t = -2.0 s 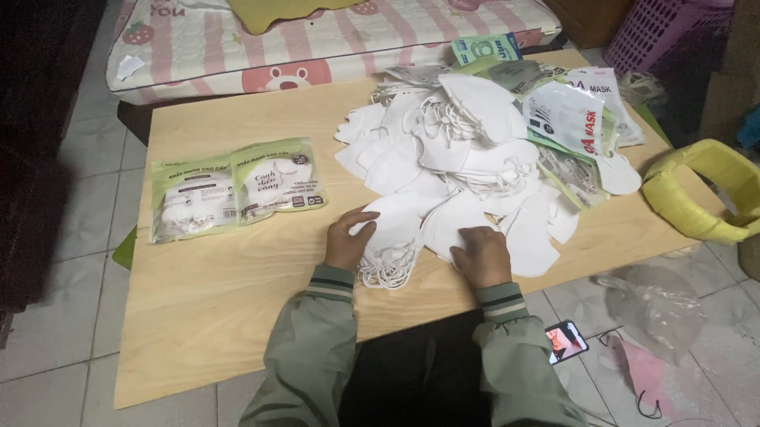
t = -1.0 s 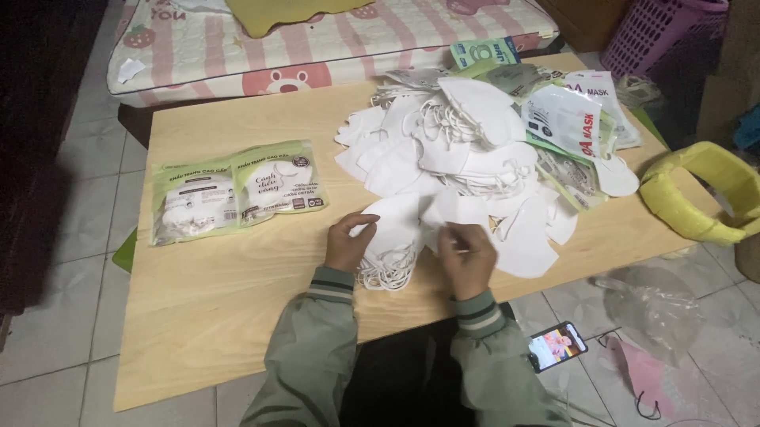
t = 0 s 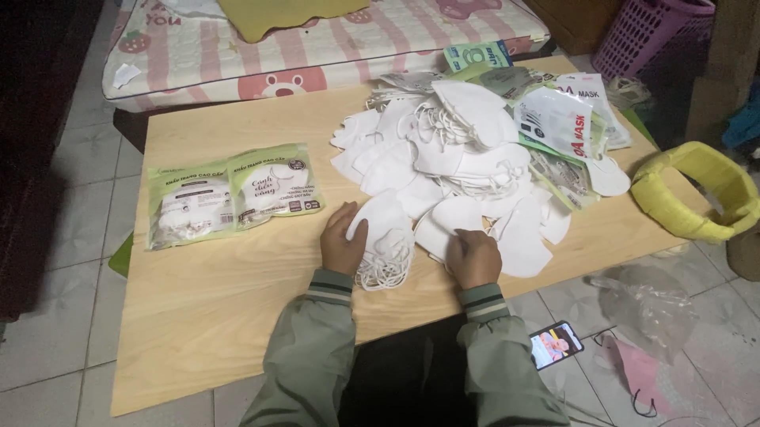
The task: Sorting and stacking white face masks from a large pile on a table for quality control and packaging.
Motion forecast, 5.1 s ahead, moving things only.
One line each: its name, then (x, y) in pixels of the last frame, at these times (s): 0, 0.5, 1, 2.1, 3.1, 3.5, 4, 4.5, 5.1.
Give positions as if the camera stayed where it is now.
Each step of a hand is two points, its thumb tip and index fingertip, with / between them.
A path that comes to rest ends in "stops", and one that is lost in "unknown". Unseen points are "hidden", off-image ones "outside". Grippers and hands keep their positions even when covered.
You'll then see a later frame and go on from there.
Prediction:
white face mask: (456, 219) (386, 210) (382, 219) hidden hidden hidden hidden hidden hidden
white face mask: hidden hidden (446, 222) (394, 219) hidden hidden hidden hidden hidden
white face mask: hidden hidden hidden (451, 224) (447, 223) (462, 213) (393, 218) hidden hidden
left hand: (363, 220)/(361, 211) (362, 224)/(358, 204) (362, 221)/(353, 198) (356, 216)/(367, 207) (362, 227)/(365, 212) (362, 227)/(367, 213) (363, 220)/(367, 213) (358, 222)/(352, 201) (359, 226)/(363, 212)
right hand: (456, 239)/(457, 232) (394, 236)/(391, 222) (397, 251)/(397, 234) (396, 243)/(394, 236) (440, 248)/(442, 244) (464, 232)/(465, 231) (387, 243)/(387, 241) (422, 249)/(433, 220) (467, 221)/(467, 216)

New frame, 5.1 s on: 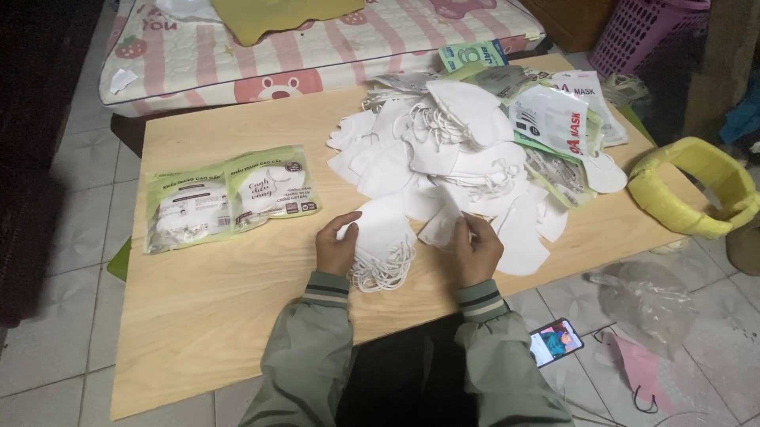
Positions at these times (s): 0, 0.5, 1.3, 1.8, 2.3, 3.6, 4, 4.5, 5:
white face mask: (444, 216) (378, 222) hidden hidden hidden hidden hidden hidden hidden
white face mask: hidden (439, 225) (435, 229) (454, 240) (415, 245) hidden hidden hidden hidden
white face mask: hidden hidden hidden hidden hidden (461, 215) (439, 214) (438, 221) hidden
right hand: (463, 221)/(462, 216) (368, 261)/(365, 250) (451, 228)/(457, 220) (480, 224)/(472, 213) (431, 232)/(430, 220) (485, 213)/(503, 190) (473, 247)/(473, 203) (437, 232)/(440, 224) (358, 223)/(363, 214)

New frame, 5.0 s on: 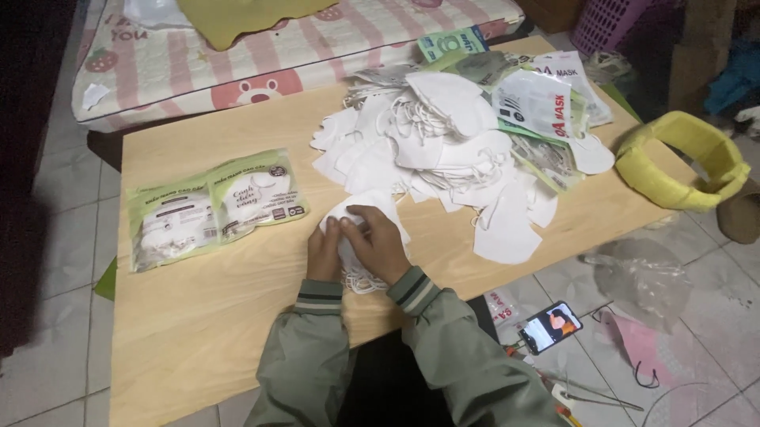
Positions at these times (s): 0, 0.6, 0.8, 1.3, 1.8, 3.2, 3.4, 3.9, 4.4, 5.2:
stack of white face masks: (366, 228) (307, 218) (313, 219) (363, 235) (319, 216) (316, 215) (319, 217) (315, 222) (321, 222) (323, 224)
small stack of white face masks: hidden (368, 235) (405, 226) (436, 224) (442, 226) stops
white face mask: hidden hidden hidden hidden (374, 177) (367, 176) (370, 179) (346, 196) (322, 211) hidden
white face mask: hidden hidden hidden hidden hidden hidden hidden hidden (367, 162) (343, 171)
left hand: (331, 217)/(342, 213) (292, 222)/(299, 213) (297, 222)/(306, 212) (344, 226)/(339, 220) (296, 214)/(289, 214) (299, 214)/(268, 208) (301, 218)/(256, 211) (301, 218)/(272, 210) (306, 214)/(275, 207) (308, 217)/(283, 210)
right hand: (343, 222)/(349, 211) (359, 277)/(356, 243) (394, 267)/(392, 231) (430, 243)/(444, 221) (389, 205)/(385, 199) (356, 205)/(357, 191) (366, 205)/(371, 188) (349, 214)/(350, 206) (356, 189)/(357, 184) (356, 214)/(357, 204)

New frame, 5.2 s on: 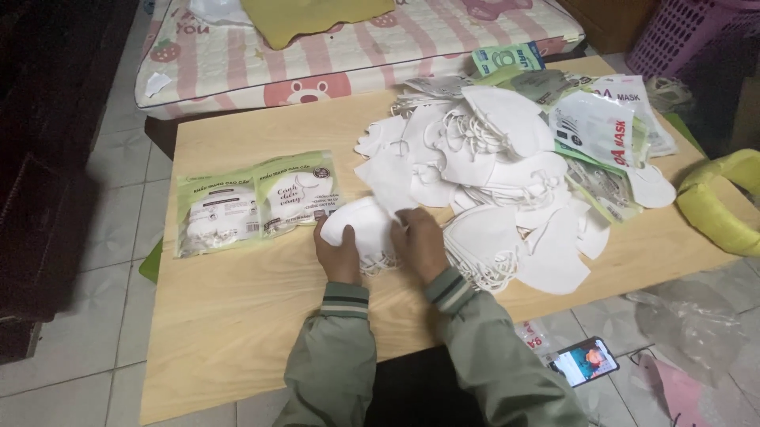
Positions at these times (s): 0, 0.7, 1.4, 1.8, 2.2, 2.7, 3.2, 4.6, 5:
stack of white face masks: (361, 232) (396, 244) (398, 248) (401, 250) (403, 253) (400, 258) (409, 261) (367, 232) (338, 226)
white face mask: hidden (483, 231) (434, 246) hidden hidden hidden hidden hidden hidden
white face mask: hidden hidden hidden hidden (482, 240) (437, 246) hidden hidden hidden
thin bunch of white face masks: hidden hidden hidden hidden hidden hidden hidden (417, 258) (400, 255)
left hand: (348, 224)/(323, 215) (383, 238)/(357, 207) (393, 244)/(396, 238) (379, 240)/(377, 232) (378, 242)/(374, 224) (388, 243)/(396, 240) (387, 248)/(384, 245) (339, 237)/(343, 225) (327, 235)/(330, 224)
right hand: (396, 226)/(398, 216) (466, 258)/(471, 243) (417, 271)/(416, 259) (439, 269)/(439, 257) (468, 265)/(469, 259) (429, 273)/(425, 260) (449, 270)/(457, 254) (412, 277)/(418, 257) (423, 263)/(423, 251)

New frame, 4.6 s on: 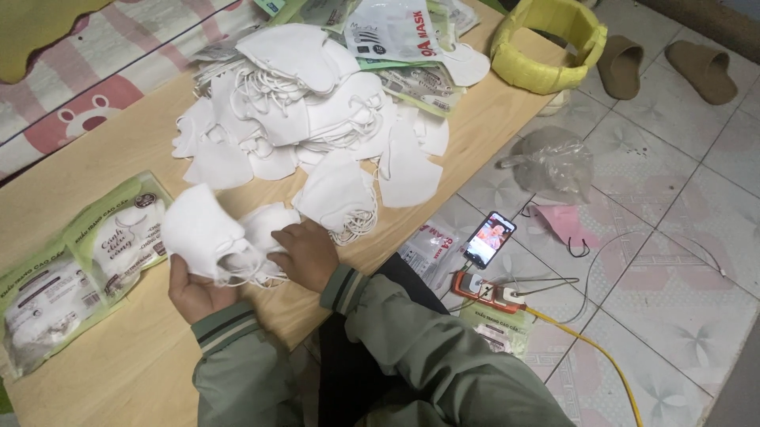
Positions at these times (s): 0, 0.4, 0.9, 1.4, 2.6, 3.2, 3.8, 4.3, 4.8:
stack of white face masks: (208, 234) (177, 242) (195, 242) (241, 243) (199, 250) (198, 246) (219, 251) (171, 253) (254, 246)
thin bunch of white face masks: (268, 234) (255, 239) (264, 212) hidden hidden hidden hidden hidden hidden
white face mask: hidden hidden hidden hidden (259, 243) (262, 225) hidden hidden hidden
white face mask: hidden hidden hidden hidden hidden hidden hidden (233, 243) (328, 174)
left hand: (174, 256)/(176, 240) (166, 259)/(168, 244) (156, 261)/(162, 247) (195, 247)/(199, 238) (155, 267)/(146, 257) (160, 269)/(150, 256) (185, 252)/(169, 245) (133, 273)/(121, 265) (208, 249)/(196, 234)
right hand: (271, 255)/(272, 232) (282, 235)/(278, 222) (296, 221)/(285, 195) (269, 237)/(264, 227) (275, 259)/(271, 237) (296, 226)/(295, 217) (255, 239)/(251, 236) (241, 271)/(236, 218) (336, 188)/(346, 147)

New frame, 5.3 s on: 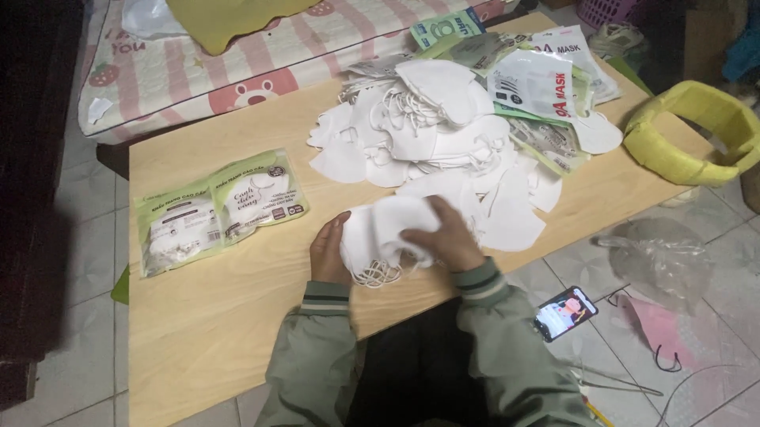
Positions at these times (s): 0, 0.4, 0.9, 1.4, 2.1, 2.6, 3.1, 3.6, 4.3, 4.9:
white face mask: (401, 223) (368, 226) hidden hidden hidden hidden hidden hidden hidden hidden
white face mask: hidden hidden (418, 188) (372, 215) hidden hidden hidden hidden hidden hidden
white face mask: hidden hidden hidden hidden (431, 201) (367, 222) hidden hidden hidden hidden
white face mask: hidden hidden hidden hidden hidden (436, 202) (433, 198) (370, 222) hidden hidden
white face mask: hidden hidden hidden hidden hidden hidden hidden (438, 203) (435, 202) (369, 221)
left hand: (336, 222)/(342, 213) (344, 225)/(328, 207) (336, 219)/(332, 207) (317, 211)/(341, 208) (337, 225)/(338, 214) (329, 218)/(336, 214) (336, 224)/(336, 212) (324, 216)/(334, 212) (335, 226)/(335, 214) (326, 216)/(337, 213)
right hand: (398, 239)/(414, 208) (377, 225)/(389, 190) (425, 201)/(425, 193) (380, 233)/(378, 225) (432, 217)/(433, 212) (355, 251)/(356, 238) (413, 226)/(417, 215) (367, 248)/(368, 237) (425, 225)/(427, 222) (368, 248)/(367, 242)

